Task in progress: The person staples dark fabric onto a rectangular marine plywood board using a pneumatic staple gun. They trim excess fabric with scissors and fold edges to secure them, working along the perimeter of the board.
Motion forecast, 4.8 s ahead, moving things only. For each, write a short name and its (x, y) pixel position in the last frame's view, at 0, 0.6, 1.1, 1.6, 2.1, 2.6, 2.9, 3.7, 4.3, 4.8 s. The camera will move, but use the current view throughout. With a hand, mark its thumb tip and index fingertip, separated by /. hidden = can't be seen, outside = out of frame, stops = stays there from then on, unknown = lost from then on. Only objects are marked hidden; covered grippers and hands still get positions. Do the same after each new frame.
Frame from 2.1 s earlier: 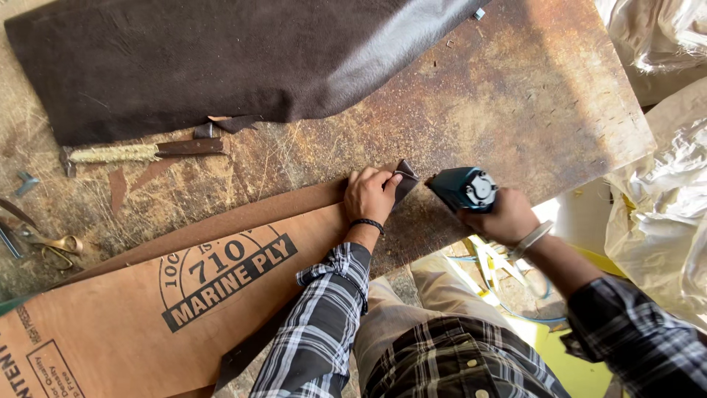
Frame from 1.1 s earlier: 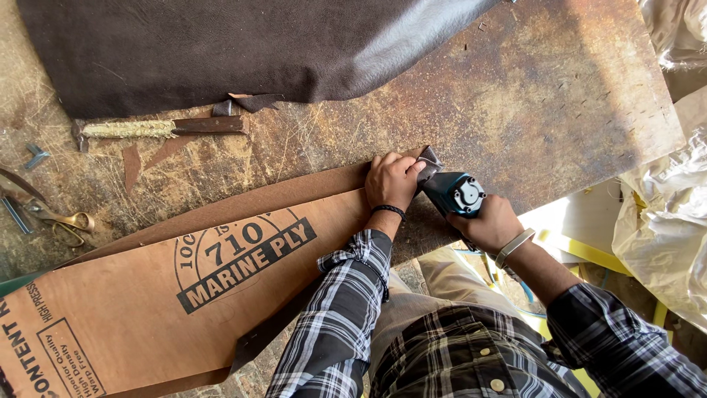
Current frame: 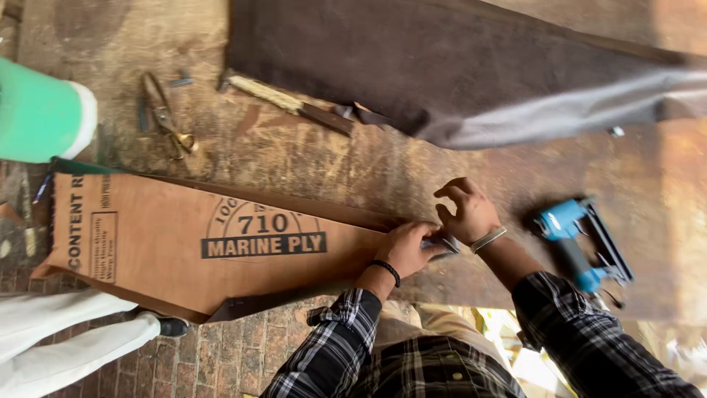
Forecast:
brass-handled scissors: (166, 116) (188, 125) (263, 141) (427, 240) (526, 263) (486, 242) (486, 244) (448, 255) (477, 215) (477, 215)
marine plywood board covered with dark fabric: (221, 243) (230, 233) (214, 229) (214, 235) (225, 240) (227, 239) (225, 244) (220, 249) (227, 229) (261, 221)
larger triangular fabric offcut: hidden hidden hidden hidden hidden hidden hidden (413, 191) (404, 143) (404, 143)
left hand: (437, 243)/(427, 229) (225, 142)/(190, 136) (281, 171)/(282, 163) (454, 289)/(454, 252) (437, 231)/(435, 224) (433, 241)/(432, 238) (431, 238)/(430, 234) (412, 188)/(411, 177) (444, 259)/(432, 251) (452, 247)/(446, 241)
right hand: (444, 209)/(443, 197) (339, 220)/(336, 213) (341, 215)/(341, 203) (442, 292)/(441, 274) (542, 294)/(560, 271) (502, 257)/(509, 233) (499, 255)/(507, 237) (467, 275)/(478, 267) (477, 270)/(480, 260) (459, 260)/(456, 261)

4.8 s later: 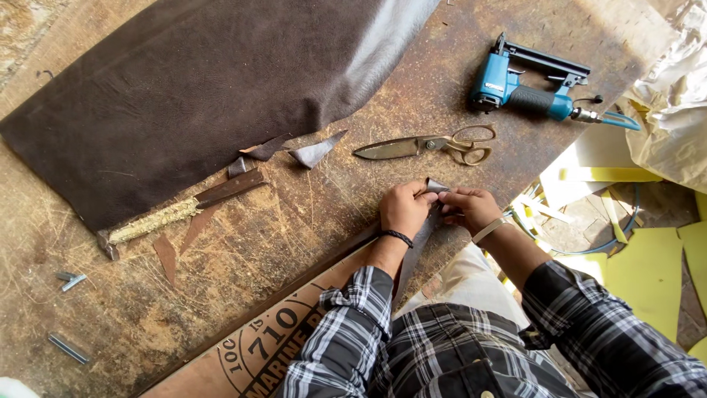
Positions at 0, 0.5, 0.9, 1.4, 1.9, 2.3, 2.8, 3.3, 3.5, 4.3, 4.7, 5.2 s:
blue pneumatic staple gun: (526, 84) (526, 84) (526, 84) (513, 117) (488, 218) (478, 217) (480, 214) (516, 101) (506, 89) stops
brass-handled scissors: (429, 145) (429, 145) (429, 145) (429, 145) (429, 145) (429, 145) (429, 145) (429, 145) (429, 145) (508, 154) (503, 160) (502, 167)
marine plywood board covered with dark fabric: (271, 343) (285, 336) (263, 354) (260, 377) (262, 379) (260, 384) (262, 385) outside outside outside outside outside
left hand: (434, 196)/(425, 195) (435, 202)/(437, 206) (436, 211)/(435, 218) (432, 214)/(431, 216) (442, 219)/(435, 222) (442, 219)/(436, 224) (441, 219)/(438, 222) (453, 213)/(442, 205) (436, 201)/(432, 205) (427, 197)/(419, 197) (429, 197)/(424, 197) (433, 200)/(427, 200)
right hand: (445, 196)/(443, 199) (443, 203)/(443, 194) (497, 147)/(499, 130) (504, 155)/(514, 133) (490, 248)/(499, 250) (486, 245)/(501, 246) (493, 241)/(503, 239) (509, 130)/(511, 87) (476, 156)/(466, 139) (508, 155)/(510, 140) (497, 156)/(481, 133) (489, 159)/(477, 137)

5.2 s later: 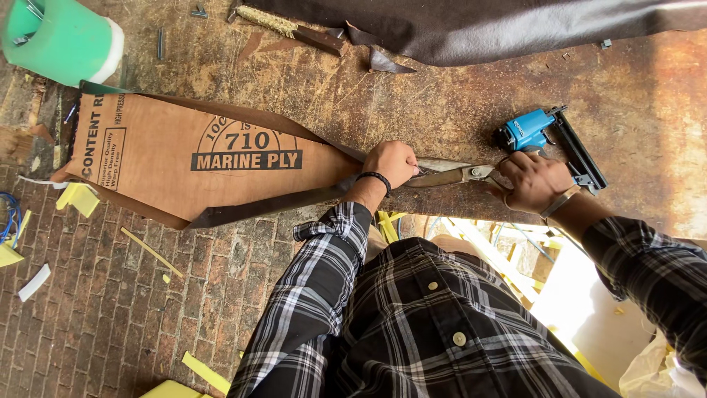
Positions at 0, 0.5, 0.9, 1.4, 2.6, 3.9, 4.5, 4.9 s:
brass-handled scissors: (473, 172) (459, 170) (460, 172) (438, 171) (438, 95) stops
marine plywood board covered with dark fabric: (212, 155) (211, 156) (212, 156) (206, 155) (205, 140) (219, 127) (240, 150) (225, 139)
small pointed fabric offcut: hidden hidden hidden (399, 140) (321, 149) (386, 25) stops
left hand: (416, 170)/(413, 166) (415, 171)/(414, 167) (414, 169)/(413, 164) (395, 141)/(393, 137) (317, 150)/(321, 146) (335, 210)/(342, 216) (288, 211)/(295, 210) (267, 200)/(268, 197)
right hand: (486, 190)/(497, 171) (482, 188)/(489, 163) (475, 183)/(490, 171) (456, 187)/(464, 177) (376, 158)/(398, 152) (373, 133)/(382, 110) (326, 128)/(352, 107) (347, 142)/(369, 159)

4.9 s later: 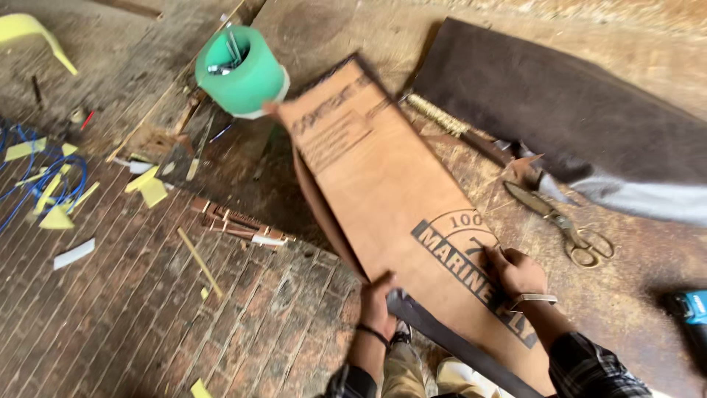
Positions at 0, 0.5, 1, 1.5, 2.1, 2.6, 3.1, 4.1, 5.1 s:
blue pneumatic staple gun: (692, 312) (692, 312) (692, 312) (692, 312) (692, 312) (692, 312) (692, 312) outside outside
marine plywood board covered with dark fabric: (414, 221) (593, 144) (593, 230) (635, 228) outside outside outside outside outside
left hand: (395, 271)/(392, 266) (515, 136)/(498, 123) (484, 201)/(485, 189) (531, 207)/(541, 189) outside outside outside outside outside
right hand: (488, 243)/(494, 260) (540, 225)/(521, 236) (576, 267)/(558, 267) (591, 281)/(590, 282) outside outside outside outside outside

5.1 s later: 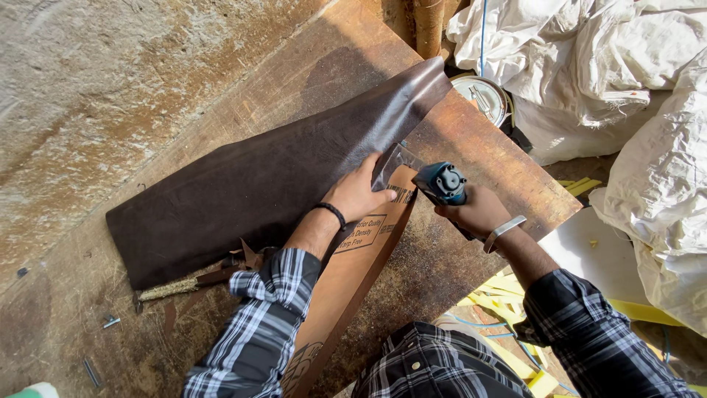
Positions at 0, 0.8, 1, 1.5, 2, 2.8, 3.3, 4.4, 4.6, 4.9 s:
blue pneumatic staple gun: (442, 186) (422, 248) (422, 248) (422, 248) (422, 248) (319, 350) (309, 346) (463, 185) (464, 170) (462, 178)
marine plywood board covered with dark fabric: (342, 276) (325, 271) (321, 263) (326, 269) (328, 262) (339, 271) (332, 273) (383, 232) (380, 231) (380, 221)
left hand: (391, 196)/(376, 151) (260, 359)/(246, 335) (285, 318)/(272, 287) (289, 311)/(280, 271) (296, 307)/(285, 268) (288, 313)/(275, 280) (291, 307)/(276, 270) (432, 125)/(433, 93) (431, 138)/(428, 101) (428, 132)/(422, 99)
right hand: (440, 212)/(449, 203) (305, 330)/(299, 315) (281, 305)/(285, 304) (302, 299)/(302, 296) (363, 282)/(364, 271) (340, 370)/(350, 359) (326, 364)/(336, 342) (458, 216)/(463, 207) (464, 206)/(469, 198) (463, 202)/(475, 183)

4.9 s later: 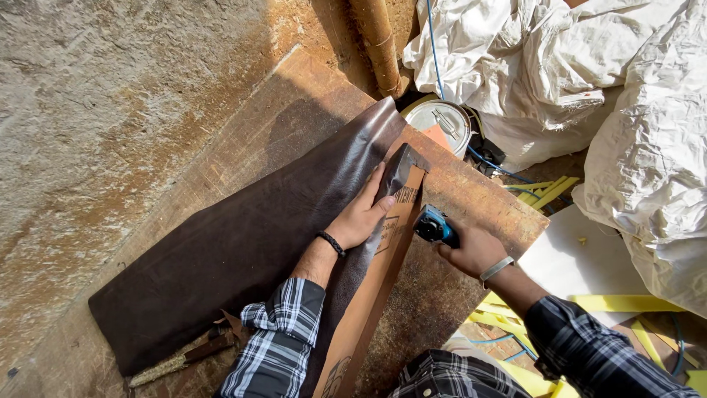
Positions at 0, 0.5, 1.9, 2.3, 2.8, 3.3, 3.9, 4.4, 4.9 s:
blue pneumatic staple gun: (436, 228) (460, 244) (436, 173) (425, 191) (419, 230) (408, 243) (395, 248) (373, 325) (388, 274)
marine plywood board covered with dark fabric: (365, 293) (363, 291) (356, 302) (352, 308) (344, 313) (342, 316) (338, 318) (336, 321) (336, 331)
left hand: (392, 199)/(382, 165) (371, 186)/(381, 166) (381, 205)/(376, 157) (377, 214)/(374, 160) (361, 242)/(361, 194) (355, 250)/(345, 203) (360, 259)/(348, 200) (321, 291)/(327, 251) (338, 292)/(331, 243)
right hand: (443, 250)/(451, 226) (410, 176)/(393, 190) (435, 198)/(440, 184) (424, 219)/(428, 199) (418, 262)/(421, 248) (414, 268)/(418, 252) (399, 271)/(405, 252) (377, 340)/(390, 333) (389, 297)/(398, 277)

